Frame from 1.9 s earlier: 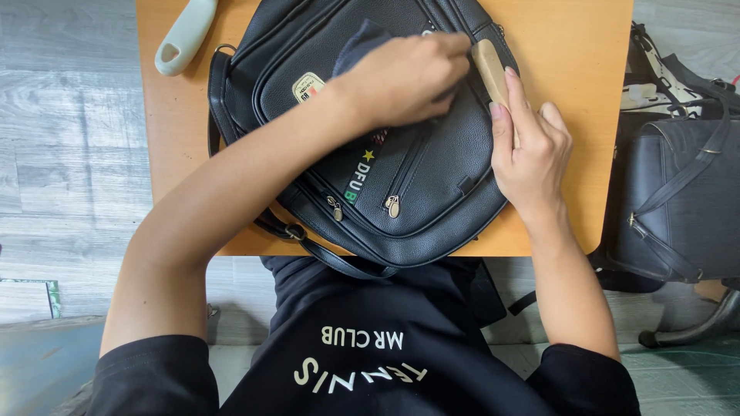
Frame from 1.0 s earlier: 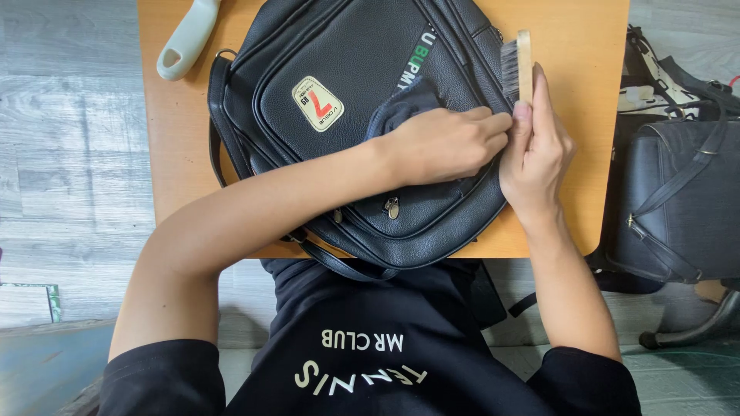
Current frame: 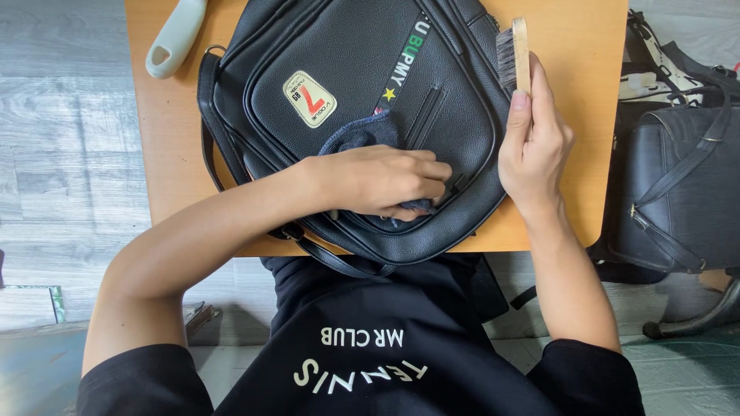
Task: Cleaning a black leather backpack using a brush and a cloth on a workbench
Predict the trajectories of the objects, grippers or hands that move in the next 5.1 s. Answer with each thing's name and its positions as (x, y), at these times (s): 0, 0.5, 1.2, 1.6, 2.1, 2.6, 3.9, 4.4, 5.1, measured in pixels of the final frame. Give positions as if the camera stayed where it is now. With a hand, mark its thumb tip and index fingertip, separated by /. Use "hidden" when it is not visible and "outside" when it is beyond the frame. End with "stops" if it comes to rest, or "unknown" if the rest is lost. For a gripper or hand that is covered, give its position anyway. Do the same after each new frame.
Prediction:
dark blue cloth: (370, 155) (382, 109) (350, 138) (361, 99) (364, 130) (375, 146) (350, 165) (367, 153) (312, 163)
left hand: (421, 219)/(423, 202) (468, 114)/(459, 111) (423, 153)/(423, 133) (435, 118)/(438, 96) (438, 140)/(433, 131) (437, 187)/(439, 174) (389, 229)/(392, 221) (424, 194)/(426, 182) (349, 228)/(363, 210)

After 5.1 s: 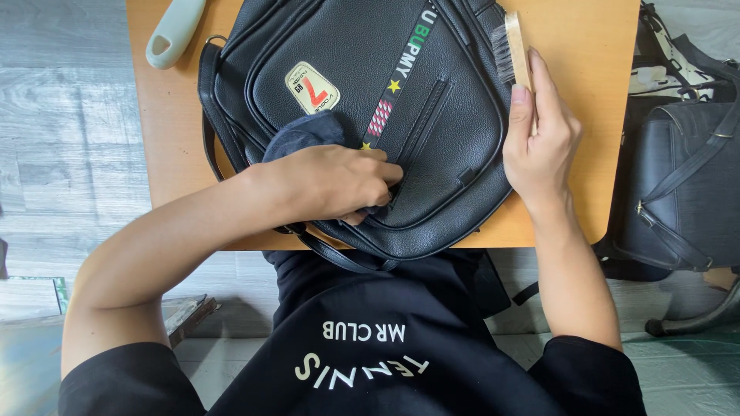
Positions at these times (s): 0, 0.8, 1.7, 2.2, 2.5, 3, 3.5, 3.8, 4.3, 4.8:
black leather backpack: (365, 106) (365, 106) (365, 106) (363, 94) (363, 87) (365, 88) (367, 85) (374, 81) (386, 73) (396, 67)
dark blue cloth: (314, 156) (330, 163) (307, 118) (309, 102) (310, 92) (295, 84) (292, 85) (253, 54) (264, 54) (269, 62)
wooden bristle brush: (515, 62) (515, 63) (505, 72) (510, 59) (512, 44) (432, 72) (424, 99) (448, 41) (472, 10) outside
left hand: (352, 222)/(366, 205) (393, 207)/(387, 212) (382, 126)/(379, 90) (385, 94)/(380, 72) (384, 85)/(379, 63) (358, 49)/(351, 32) (360, 56)/(356, 36) (271, 14)/outside (278, 1)/outside (277, 16)/outside
right hand: (524, 89)/(535, 55) (523, 91)/(535, 56) (508, 93)/(523, 61) (514, 83)/(528, 51) (521, 78)/(536, 39) (442, 85)/(433, 57) (430, 106)/(419, 79) (453, 63)/(456, 27) (484, 34)/outside outside

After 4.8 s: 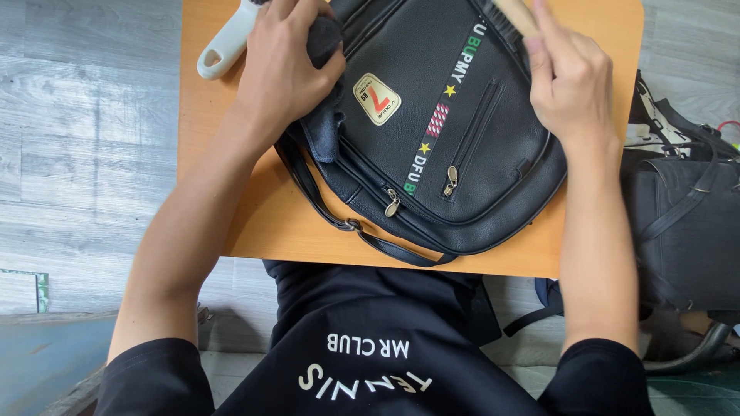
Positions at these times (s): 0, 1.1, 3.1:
black leather backpack: (430, 102) (439, 105) (521, 99)
dark blue cloth: (320, 86) (310, 91) (207, 97)
wooden bristle brush: (520, 18) (580, 41) hidden
left hand: (335, 47)/(328, 23) (329, 48)/(304, 39) outside
right hand: (533, 40)/(538, 1) (626, 21)/(689, 33) (603, 170)/(731, 190)

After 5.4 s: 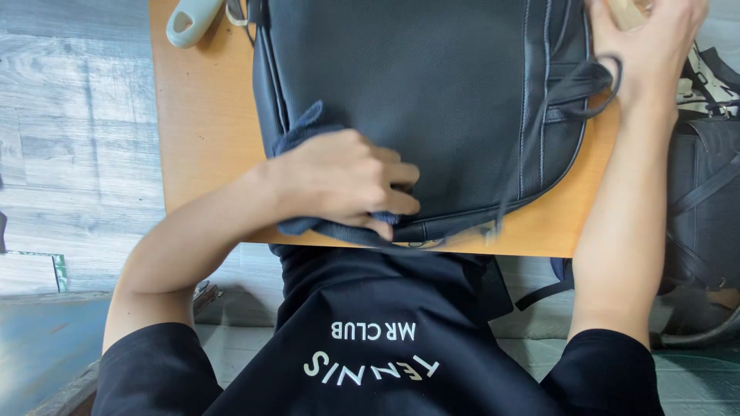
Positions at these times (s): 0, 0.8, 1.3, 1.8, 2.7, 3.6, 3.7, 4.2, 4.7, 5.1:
black leather backpack: (419, 90) (417, 82) (419, 69) (422, 82) stops
dark blue cloth: (318, 171) (325, 173) (327, 160) (325, 84) (311, 77) (308, 76) (310, 76) (308, 76) stops
wooden bristle brush: hidden outside outside (597, 10) (449, 55) (422, 78) (451, 40) (411, 92) (451, 42) (457, 38)
left hand: (397, 237)/(402, 202) (397, 247)/(446, 185) (402, 239)/(455, 189) (391, 36)/(362, 22) (364, 35)/(339, 16) (360, 41)/(337, 19) stops

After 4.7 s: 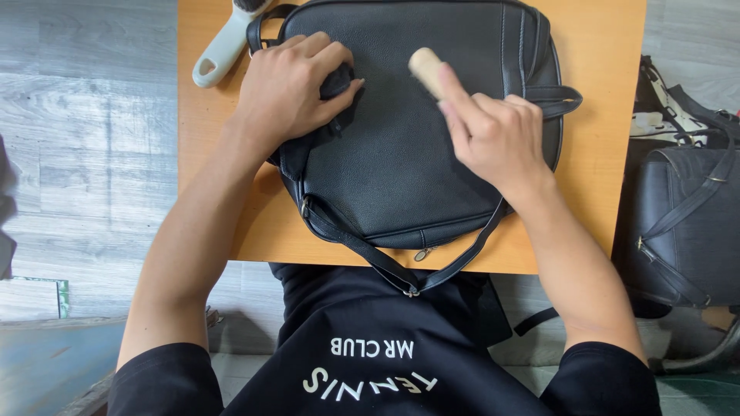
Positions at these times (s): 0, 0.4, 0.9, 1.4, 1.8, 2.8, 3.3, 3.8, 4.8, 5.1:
dark blue cloth: (314, 113) (315, 116) (315, 112) (314, 113) (314, 112) (331, 113) (338, 138) (345, 134) (308, 120) (306, 120)
wooden bristle brush: (437, 83) (443, 80) (411, 116) (427, 97) (444, 84) (469, 69) (475, 68) (473, 71) (408, 126) (415, 110)
left hand: (361, 82)/(341, 67) (361, 84)/(341, 67) (361, 82)/(341, 67) (361, 83)/(341, 67) (361, 82)/(341, 67) (379, 114)/(392, 78) (403, 135)/(403, 126) (400, 125)/(399, 106) (337, 85)/(328, 57) (338, 86)/(325, 59)
right hand: (441, 109)/(436, 73) (445, 107)/(439, 69) (425, 129)/(414, 98) (433, 119)/(423, 85) (443, 110)/(437, 70) (472, 84)/(476, 50) (476, 80)/(481, 48) (473, 80)/(477, 49) (420, 130)/(407, 100) (426, 124)/(418, 95)

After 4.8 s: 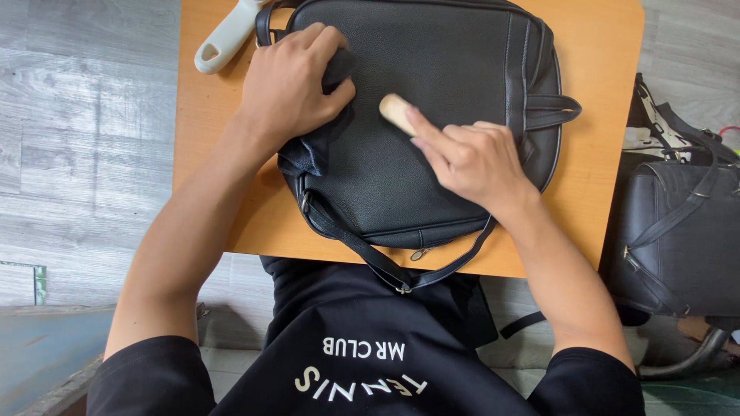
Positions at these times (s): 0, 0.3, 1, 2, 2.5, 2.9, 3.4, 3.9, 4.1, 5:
dark blue cloth: (314, 113) (313, 113) (313, 115) (315, 113) (316, 113) (319, 112) (336, 88) (374, 119) (364, 97) (361, 83)
wooden bristle brush: (414, 125) (422, 110) (464, 69) (409, 151) (423, 146) (428, 126) (492, 59) (488, 58) (491, 61) (499, 53)
left hand: (347, 79)/(339, 51) (347, 80)/(336, 53) (347, 83)/(335, 58) (347, 83)/(338, 55) (350, 82)/(341, 54) (357, 86)/(338, 64) (397, 85)/(394, 77) (435, 131)/(432, 128) (434, 76)/(430, 74) (441, 55)/(440, 53)
right hand: (425, 130)/(415, 99) (432, 123)/(427, 94) (459, 96)/(459, 59) (424, 155)/(405, 143) (440, 153)/(430, 143) (444, 139)/(433, 117) (494, 82)/(505, 44) (490, 80)/(501, 44) (492, 80)/(504, 44) (500, 76)/(515, 39)

